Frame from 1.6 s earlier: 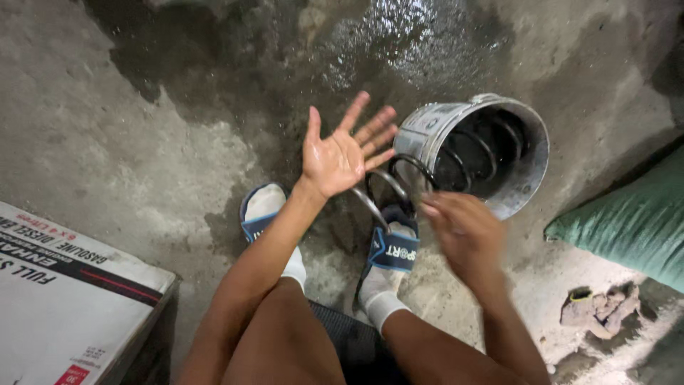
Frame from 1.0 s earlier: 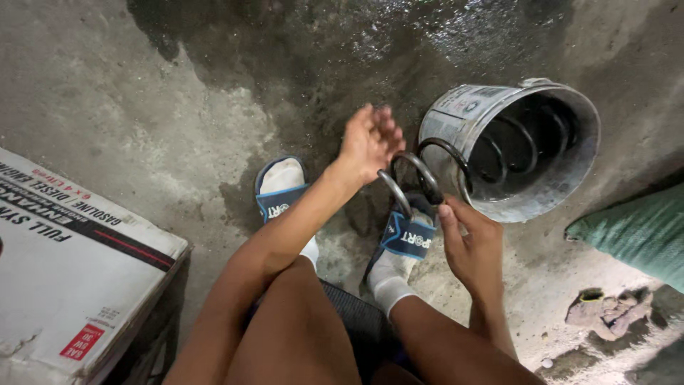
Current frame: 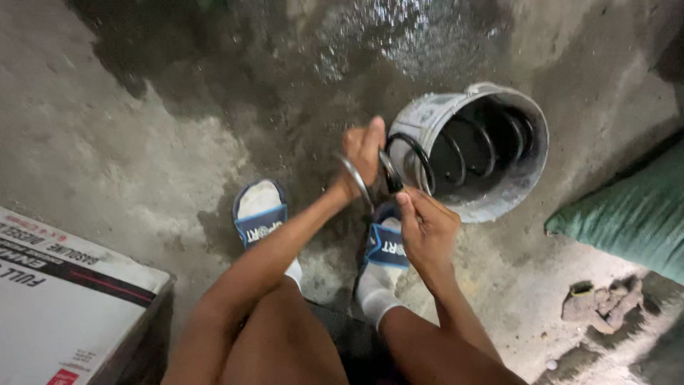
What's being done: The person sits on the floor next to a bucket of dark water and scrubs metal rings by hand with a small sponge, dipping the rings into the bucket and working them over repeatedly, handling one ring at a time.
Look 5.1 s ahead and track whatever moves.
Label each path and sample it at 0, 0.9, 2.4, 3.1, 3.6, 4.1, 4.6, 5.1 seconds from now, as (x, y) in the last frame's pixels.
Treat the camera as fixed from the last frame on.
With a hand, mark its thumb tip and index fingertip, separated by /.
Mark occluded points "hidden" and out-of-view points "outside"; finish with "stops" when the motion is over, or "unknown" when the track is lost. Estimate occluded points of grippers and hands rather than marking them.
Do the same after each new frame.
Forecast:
small yellow sponge: hidden hidden (399, 199) (385, 184) (384, 179) (382, 174) (384, 192) (374, 175)
left hand: (377, 121)/(375, 147) (394, 157)/(408, 125) (333, 105)/(383, 109) (380, 150)/(368, 175) (386, 147)/(373, 160) (376, 139)/(364, 152) (363, 141)/(356, 162) (365, 145)/(356, 159)
right hand: (401, 189)/(403, 181) (406, 202)/(403, 191) (403, 204)/(400, 192) (401, 183)/(398, 182) (410, 185)/(410, 181) (400, 175)/(399, 183) (389, 173)/(387, 184) (388, 171)/(384, 176)

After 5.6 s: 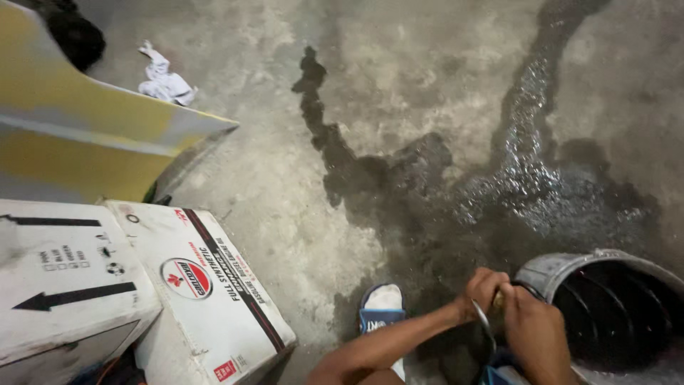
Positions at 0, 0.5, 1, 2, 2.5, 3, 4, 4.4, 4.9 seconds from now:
black metal coil spring: (550, 315) (555, 313) (564, 324) (570, 340) (565, 335) (564, 339) (559, 345) (561, 337) (564, 341)
small yellow sponge: (498, 298) hidden hidden hidden hidden hidden hidden (516, 360) (538, 381)
left hand: (514, 282)/(512, 279) (511, 278)/(513, 275) (508, 278)/(504, 297) (514, 292)/(507, 318) (528, 327)/(493, 332) (514, 304)/(508, 325) (501, 306)/(485, 326) (505, 306)/(493, 325) (510, 332)/(506, 334)
right hand: (508, 302)/(513, 313) (513, 303)/(515, 298) (517, 319)/(520, 328) outside outside outside outside (521, 381)/(524, 338) outside/(536, 365)

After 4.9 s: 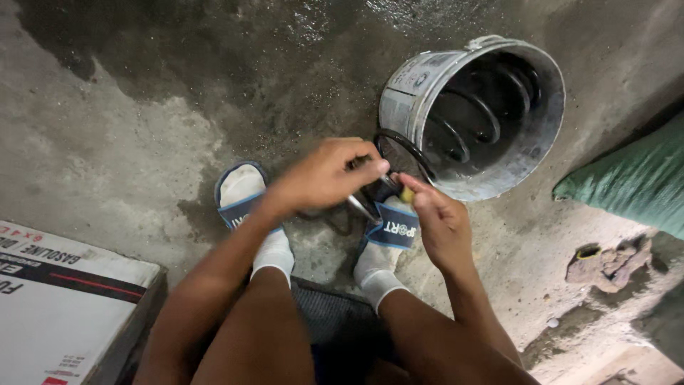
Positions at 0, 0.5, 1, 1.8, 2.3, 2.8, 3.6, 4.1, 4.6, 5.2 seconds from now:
small yellow sponge: (406, 195) (389, 191) (364, 174) (382, 185) (392, 191) hidden hidden (376, 190) (410, 186) (384, 186)
left hand: (376, 164)/(372, 165) (375, 151)/(365, 157) (358, 156)/(358, 159) (359, 143)/(360, 149) (358, 147)/(360, 153) (365, 144)/(366, 150) (361, 148)/(364, 156) (370, 155)/(371, 159) stops
right hand: (416, 196)/(403, 180) (392, 189)/(396, 175) (377, 184)/(379, 174) (387, 180)/(388, 172) (403, 189)/(389, 174) (394, 182)/(395, 175) (395, 196)/(402, 182) (388, 179)/(388, 176) (414, 186)/(413, 186) (393, 181)/(394, 179)

